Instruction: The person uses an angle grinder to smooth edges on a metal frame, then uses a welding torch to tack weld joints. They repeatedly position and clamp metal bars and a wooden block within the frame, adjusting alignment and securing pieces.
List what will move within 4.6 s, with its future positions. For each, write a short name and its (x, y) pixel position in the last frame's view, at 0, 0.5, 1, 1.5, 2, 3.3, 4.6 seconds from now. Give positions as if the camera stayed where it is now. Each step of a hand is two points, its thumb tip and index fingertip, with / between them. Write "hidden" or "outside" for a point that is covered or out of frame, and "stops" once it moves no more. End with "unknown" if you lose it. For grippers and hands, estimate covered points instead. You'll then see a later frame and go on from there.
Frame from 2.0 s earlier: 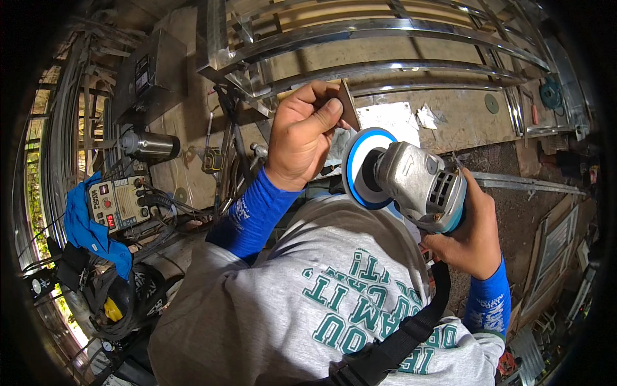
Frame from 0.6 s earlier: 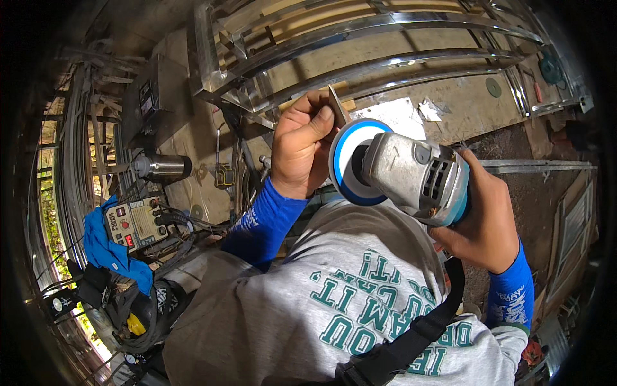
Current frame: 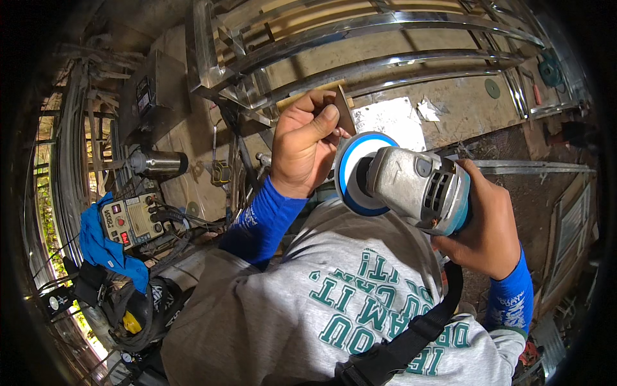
teal and silver angle grinder: (412, 186) (413, 177) (413, 173) (416, 185) hidden (413, 175) (413, 179)
small triangular metal plate: (344, 109) (345, 106) (346, 108) (348, 116) (348, 117) (352, 113) (354, 119)
left hand: (327, 107)/(337, 99) (328, 108)/(339, 102) (337, 113)/(343, 102) (333, 116)/(346, 108) (336, 121)/(348, 112) (342, 122)/(348, 112) (340, 127)/(349, 118)
right hand: (441, 230)/(454, 162) (443, 228)/(458, 154) stops

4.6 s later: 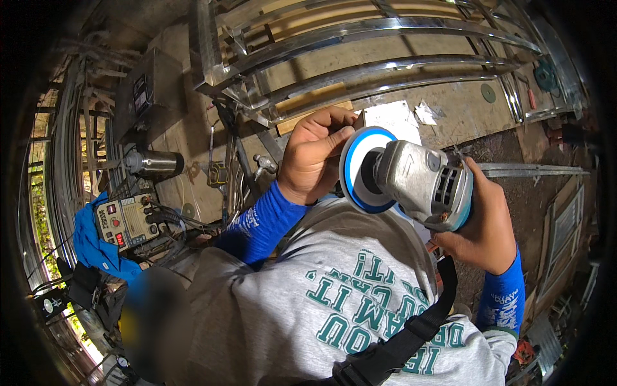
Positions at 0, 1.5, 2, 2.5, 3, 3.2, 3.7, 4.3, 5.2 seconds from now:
teal and silver angle grinder: (415, 180) (424, 175) (426, 182) (425, 171) (417, 191) (427, 183) (441, 176) (442, 174) (442, 151)
small triangular metal plate: (360, 121) hidden (374, 126) (360, 111) (345, 97) (334, 97) (356, 104) (365, 104) (368, 123)
left hand: (346, 128)/(354, 120) (357, 135)/(369, 128) (358, 134)/(369, 127) (361, 139)/(372, 128) (328, 96)/(339, 88) (318, 100)/(320, 78) (333, 112)/(335, 91) (352, 107)/(355, 95) (363, 130)/(374, 115)
right hand: (442, 232)/(457, 157) (450, 228)/(465, 154) (453, 232)/(468, 158) (452, 223)/(469, 150) (444, 234)/(452, 173) (449, 231)/(458, 174) (457, 226)/(470, 167) (457, 225)/(475, 165) (458, 206)/(471, 139)

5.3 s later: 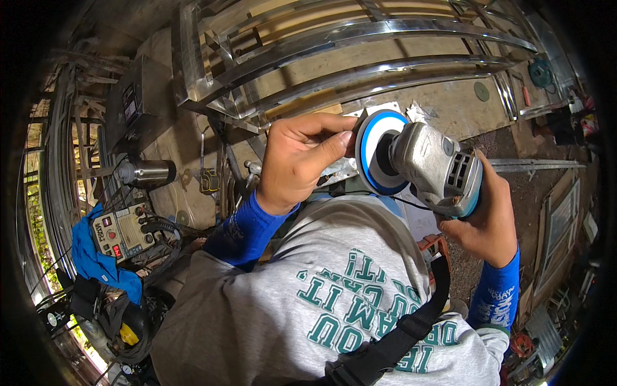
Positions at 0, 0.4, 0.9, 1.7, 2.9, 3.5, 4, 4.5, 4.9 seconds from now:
teal and silver angle grinder: (429, 164) (425, 179) (426, 184) (423, 185) (466, 202) (502, 151) (474, 117) (480, 120) (482, 124)
small triangular metal plate: (359, 125) (344, 107) (349, 110) (354, 120) (375, 141) hidden hidden hidden hidden
left hand: (347, 139)/(357, 122) (322, 114)/(330, 97) (334, 114)/(343, 98) (338, 124)/(345, 110) (376, 140)/(375, 134) (346, 184)/(343, 171) (327, 200)/(320, 184) (311, 225)/(306, 215) (318, 205)/(309, 196)
right hand: (446, 219)/(463, 149) (443, 231)/(455, 169) (438, 232)/(454, 173) (436, 230)/(452, 168) (467, 199)/(455, 196) (497, 150)/(489, 143) (472, 106)/(460, 108) (478, 113)/(463, 114) (475, 122)/(461, 125)

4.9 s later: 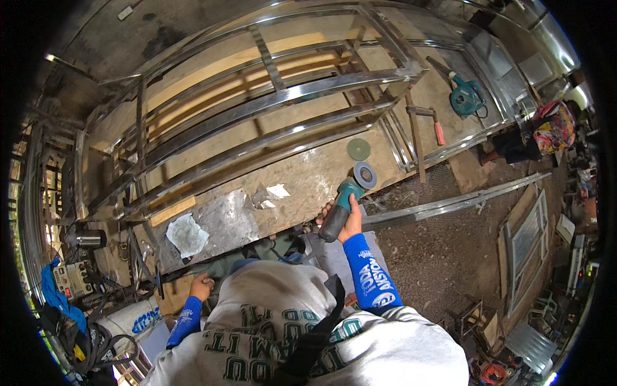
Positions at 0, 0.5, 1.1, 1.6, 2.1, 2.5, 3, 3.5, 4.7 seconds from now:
teal and silver angle grinder: (345, 201) (359, 180) (357, 178) (346, 188) stops
black TIG welding torch with pink nozzle: (131, 240) (131, 240) (131, 240) (131, 240) (126, 213) (112, 221) (79, 300) (105, 316) (135, 271)
left hand: (212, 279)/(208, 270) (226, 281)/(219, 276) (226, 307)/(222, 302) (152, 247)/(145, 242) (152, 217)/(149, 217) (129, 220)/(132, 221) (103, 304)/(101, 294) (155, 323)/(140, 310) (69, 275)/(66, 274)
right hand: (352, 195)/(334, 201) (352, 185)/(352, 188) (347, 177)/(361, 188) (368, 191)/(375, 193) (279, 234)/(282, 233) (235, 254)/(238, 256) (158, 276)/(159, 273) (130, 314)/(128, 297) (164, 265)/(170, 275)

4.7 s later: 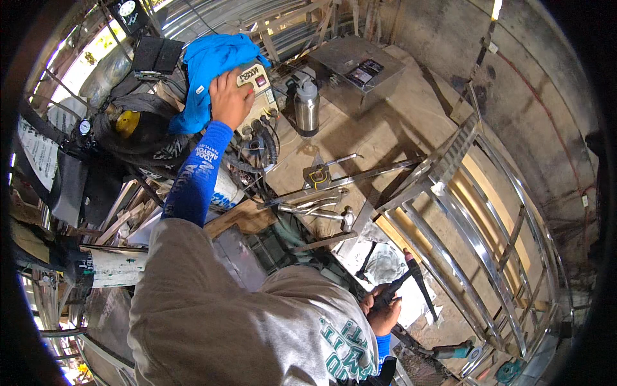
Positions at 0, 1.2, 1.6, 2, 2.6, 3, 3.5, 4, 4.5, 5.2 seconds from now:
black TIG welding torch with pink nozzle: (397, 284) (390, 301) (420, 334) (421, 347) (416, 345) (407, 333) (411, 310) (398, 289) (390, 269) (362, 190)
thin tungsten electrode rod: hidden hidden hidden hidden hidden hidden hidden (381, 262) (359, 240) (283, 243)
left hand: (252, 94)/(250, 87) (388, 291)/(407, 272) (412, 309)/(421, 298) (421, 323)/(424, 320) (404, 328)/(412, 321) (393, 316)/(395, 314) (373, 285)/(374, 280) (381, 264)/(382, 261) (340, 236)/(339, 234) (279, 241)/(279, 246)
right hand: (404, 299)/(377, 293) (369, 313)/(371, 307) (403, 344)/(394, 339) (404, 356)/(396, 351) (403, 353)/(394, 350) (400, 343)/(390, 342) (406, 321)/(396, 322) (394, 304)/(384, 304) (390, 287)/(381, 289) (357, 209)/(361, 204)

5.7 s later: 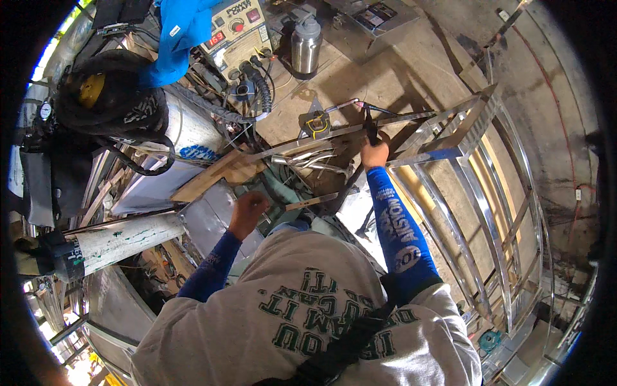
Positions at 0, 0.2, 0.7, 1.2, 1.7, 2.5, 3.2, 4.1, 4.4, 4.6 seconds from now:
thin tungsten electrode rod: (267, 214) (293, 203) (332, 215) (349, 229) hidden hidden (395, 322) hidden hidden hidden
left hand: (266, 205)/(265, 201) (283, 204)/(280, 199) (320, 211)/(318, 202) (313, 201)/(313, 193) (295, 190)/(296, 179) (316, 179)/(325, 167) (376, 247)/(388, 243) (425, 293)/(435, 283) (425, 297)/(434, 287) (430, 300)/(434, 289)
right hand: (362, 140)/(376, 137) (341, 185)/(351, 161) (345, 226)/(344, 219) (354, 236)/(355, 233) (349, 239)/(350, 229) (358, 253)/(360, 251) (397, 326)/(397, 325) (361, 339)/(359, 338) (386, 326)/(387, 326) (404, 319)/(405, 317)

